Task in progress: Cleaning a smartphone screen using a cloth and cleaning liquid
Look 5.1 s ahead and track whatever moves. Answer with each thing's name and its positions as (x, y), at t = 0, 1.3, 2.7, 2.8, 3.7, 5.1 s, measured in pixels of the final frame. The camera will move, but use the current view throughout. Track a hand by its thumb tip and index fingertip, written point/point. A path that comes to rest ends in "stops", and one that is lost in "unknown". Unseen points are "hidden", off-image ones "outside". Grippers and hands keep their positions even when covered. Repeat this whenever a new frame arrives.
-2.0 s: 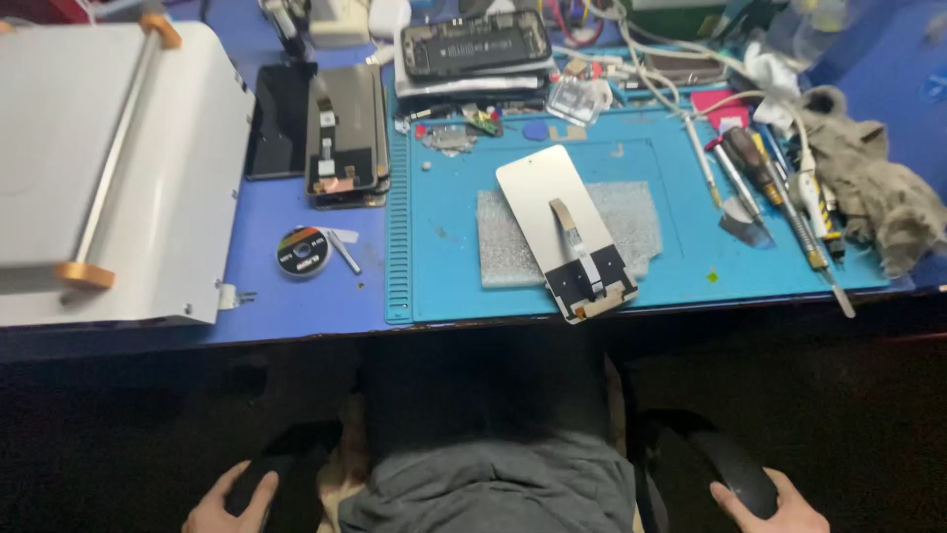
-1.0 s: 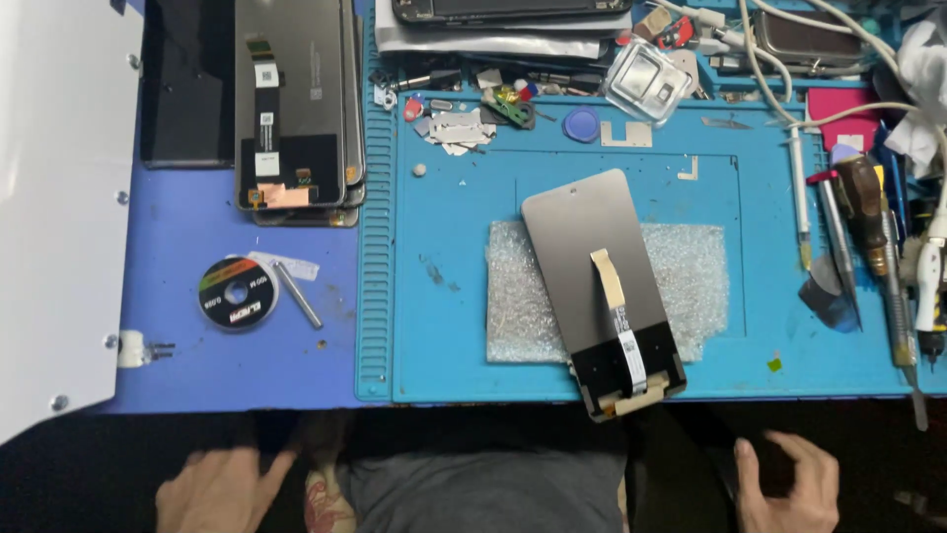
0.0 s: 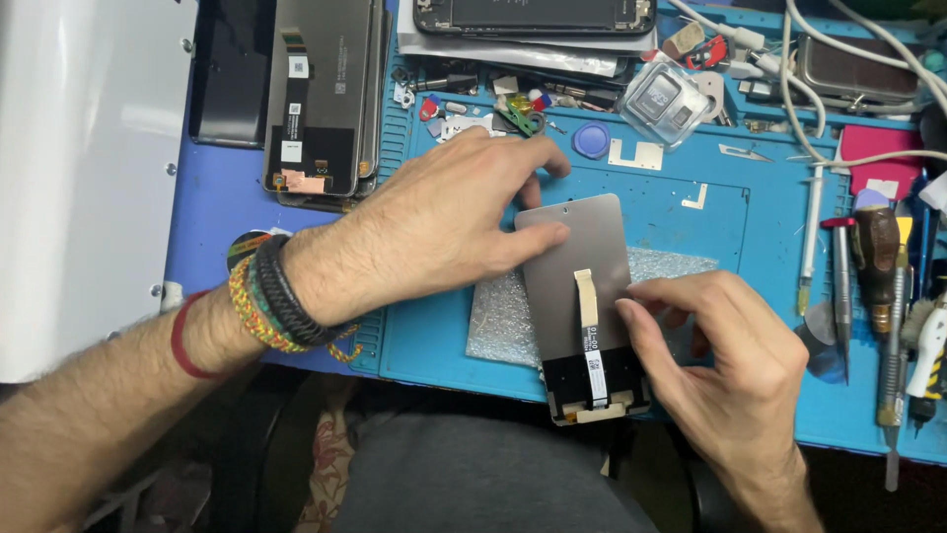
smartphone display panel: (582, 305) (569, 312) (576, 364) (577, 376) (580, 365) (595, 374)
left hand: (562, 234)/(561, 183) (561, 195)/(576, 173) (570, 241)/(625, 148) (572, 247)/(632, 149) (569, 227)/(643, 177) (575, 235)/(567, 238)
right hand: (627, 297)/(636, 296) (617, 302)/(627, 301) (669, 262)/(673, 228) (661, 250)/(658, 231) (655, 225)/(677, 231) (703, 219)/(719, 222)

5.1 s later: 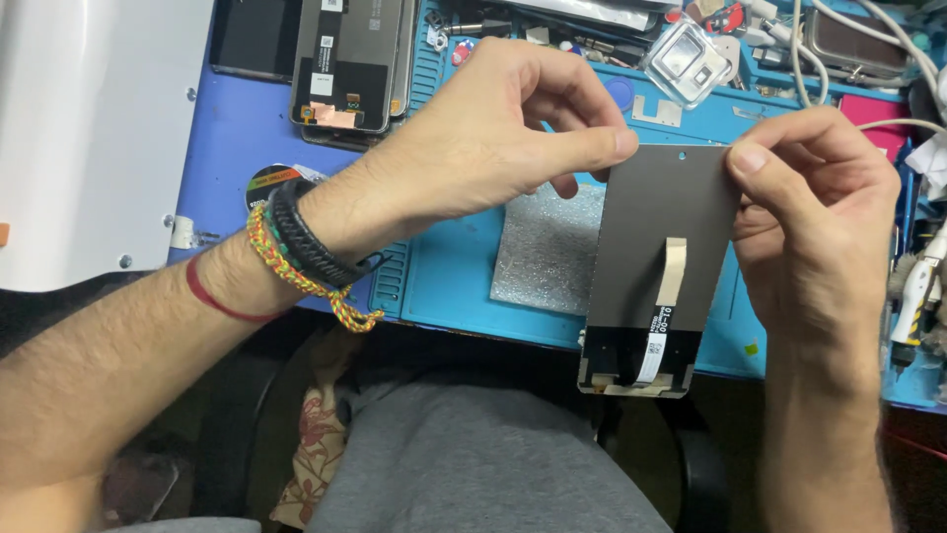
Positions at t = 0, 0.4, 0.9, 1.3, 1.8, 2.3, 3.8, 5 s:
smartphone display panel: (658, 269) (659, 254) (667, 239) (682, 241) (662, 253) (666, 262) (665, 231) (683, 305)
right hand: (740, 150)/(754, 154) (756, 136)/(769, 134) (758, 126)/(780, 99) (772, 124)/(787, 125) (744, 126)/(768, 131) (738, 132)/(762, 140) (762, 170)/(763, 174) (664, 243)/(650, 248)

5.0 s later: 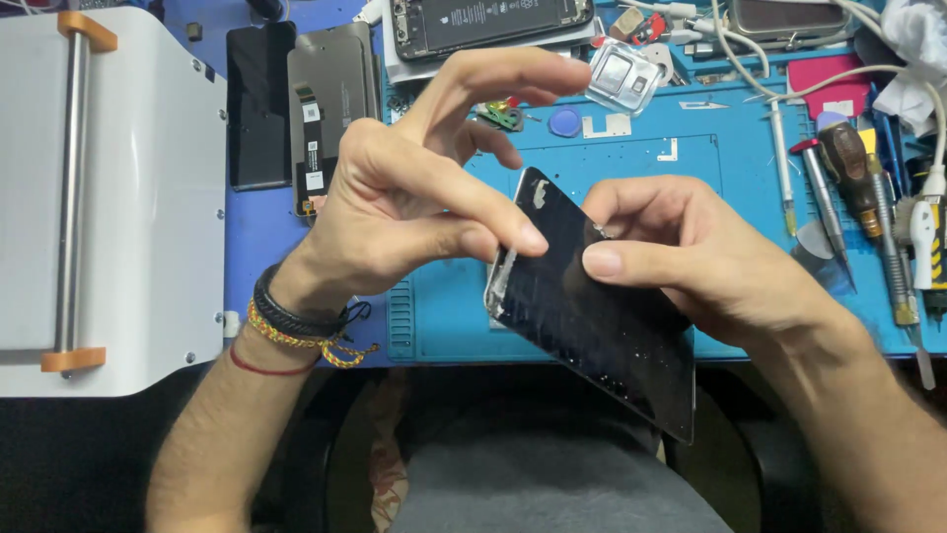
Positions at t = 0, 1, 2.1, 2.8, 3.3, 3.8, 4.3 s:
smartphone display panel: (596, 308) (652, 242) (656, 244) (602, 273) (596, 273) (560, 288) (545, 303)
left hand: (491, 242)/(532, 241) (485, 152)/(467, 163) (457, 227)/(424, 190) (540, 165)/(545, 185) (543, 166)/(542, 183) (548, 181)/(540, 203) (534, 184)/(534, 201)
right hand: (586, 254)/(586, 258) (663, 185)/(682, 185) (669, 185)/(693, 196) (611, 231)/(633, 231) (611, 234)/(624, 241) (573, 181)/(594, 203) (626, 195)/(613, 199)

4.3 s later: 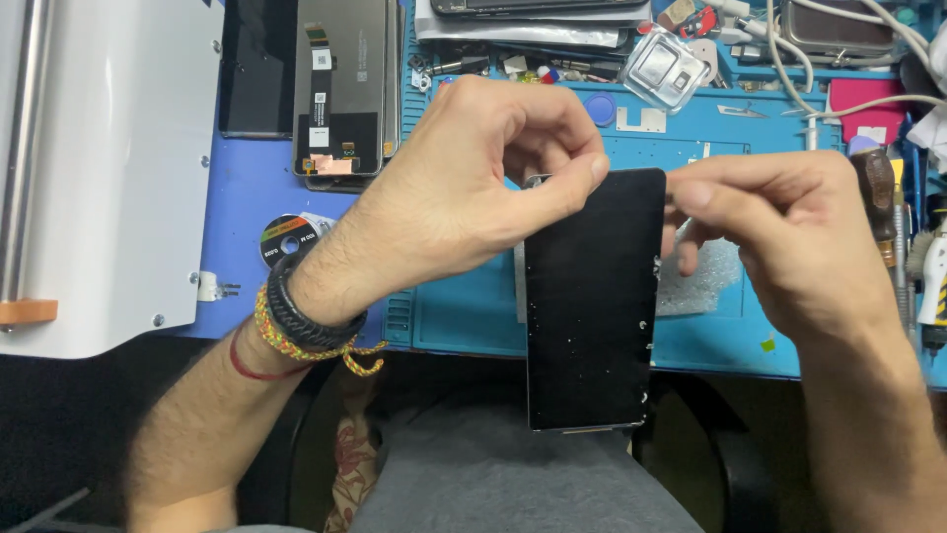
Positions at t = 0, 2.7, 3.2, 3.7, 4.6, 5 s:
smartphone display panel: (592, 301) (561, 192) (555, 203) (544, 224) (557, 269) (576, 270)
left hand: (598, 168)/(594, 187) (360, 180)/(353, 177) unknown

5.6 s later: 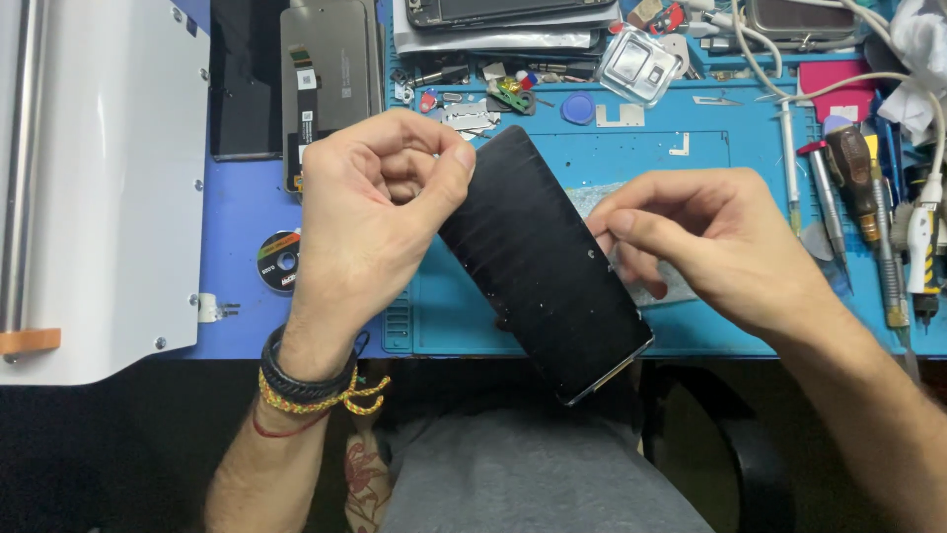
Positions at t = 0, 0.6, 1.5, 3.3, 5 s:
smartphone display panel: (543, 266) (518, 300) (555, 270) (564, 247) (553, 230)
left hand: (471, 146)/(468, 168) (457, 168)/(454, 183) (506, 132)/(498, 156) (520, 102)/(510, 127) (490, 73)/(455, 57)
right hand: (606, 218)/(589, 236) (896, 365)/(921, 418) (586, 244)/(614, 284) (857, 473)/(822, 451) (718, 321)/(702, 207)

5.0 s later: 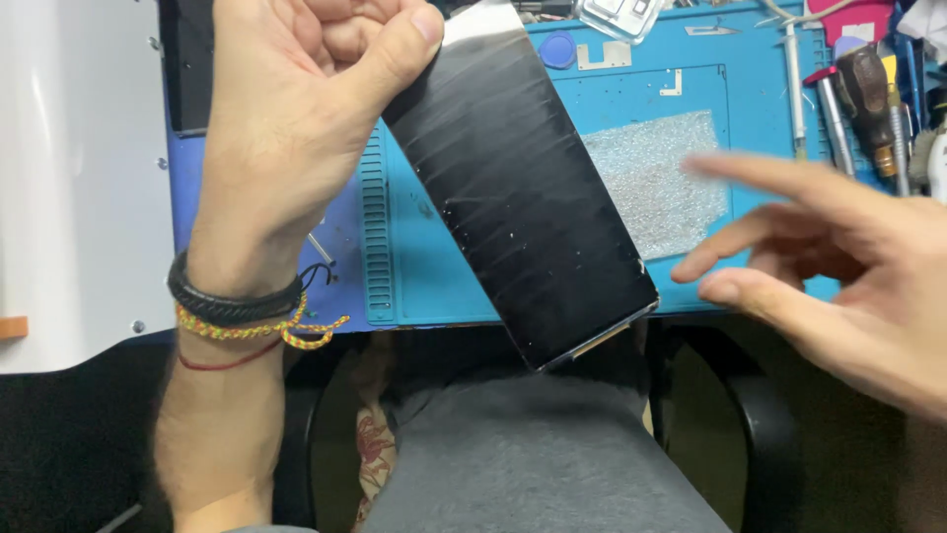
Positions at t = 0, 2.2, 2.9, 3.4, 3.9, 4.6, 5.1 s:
smartphone display panel: (519, 190) (555, 302) (613, 287) (619, 272) (617, 275) (612, 261) (668, 258)
left hand: (433, 12)/outside (539, 127)/(535, 152) outside/(521, 98) (519, 82)/(509, 146) (548, 124)/(553, 166) (561, 119)/(544, 163) (494, 130)/(492, 165)
right hand: (708, 279)/(689, 154) (860, 235)/(809, 194) (653, 125)/(657, 133) (667, 119)/(666, 129) (673, 139)/(678, 142) (670, 133)/(678, 136) (728, 116)/(731, 125)

